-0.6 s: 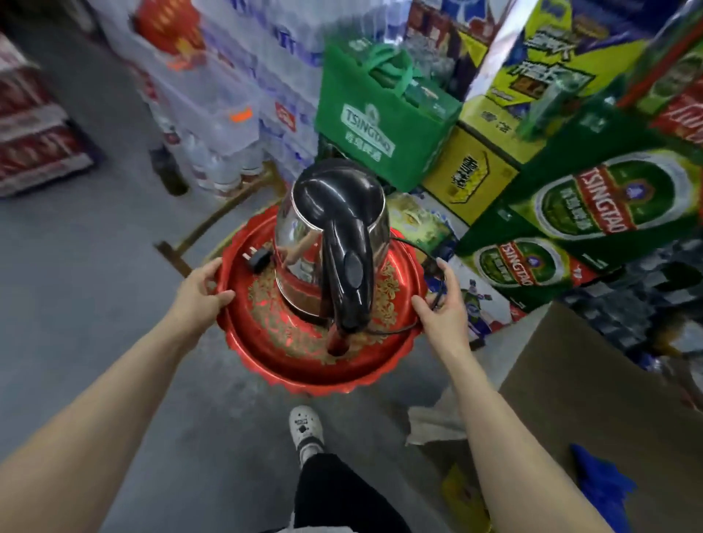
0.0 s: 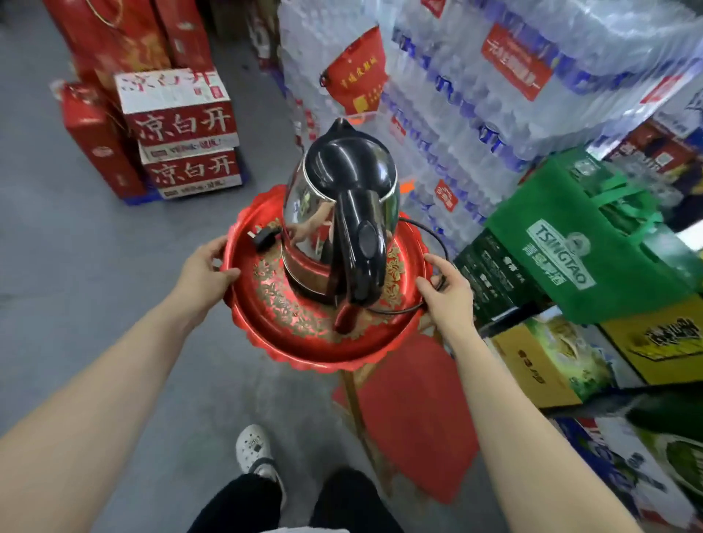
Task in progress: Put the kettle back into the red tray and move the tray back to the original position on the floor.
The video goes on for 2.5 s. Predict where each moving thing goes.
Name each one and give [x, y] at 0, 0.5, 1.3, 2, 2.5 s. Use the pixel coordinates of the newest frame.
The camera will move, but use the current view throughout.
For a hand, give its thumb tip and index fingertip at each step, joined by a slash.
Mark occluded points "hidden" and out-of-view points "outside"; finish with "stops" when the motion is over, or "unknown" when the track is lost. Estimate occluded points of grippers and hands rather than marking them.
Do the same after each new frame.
round red tray: [326, 280] [242, 155] [184, 50] [175, 86] [174, 90]
steel electric kettle with black lid and handle: [342, 214] [250, 102] [191, 20] [177, 75] [174, 86]
left hand: [231, 275]/[239, 238] [162, 146]/[165, 121] [127, 42]/[127, 29] [137, 93]/[135, 88] [138, 98]/[134, 94]
right hand: [418, 280]/[421, 257] [320, 154]/[323, 135] [242, 55]/[243, 45] [218, 83]/[217, 74] [216, 89]/[214, 79]

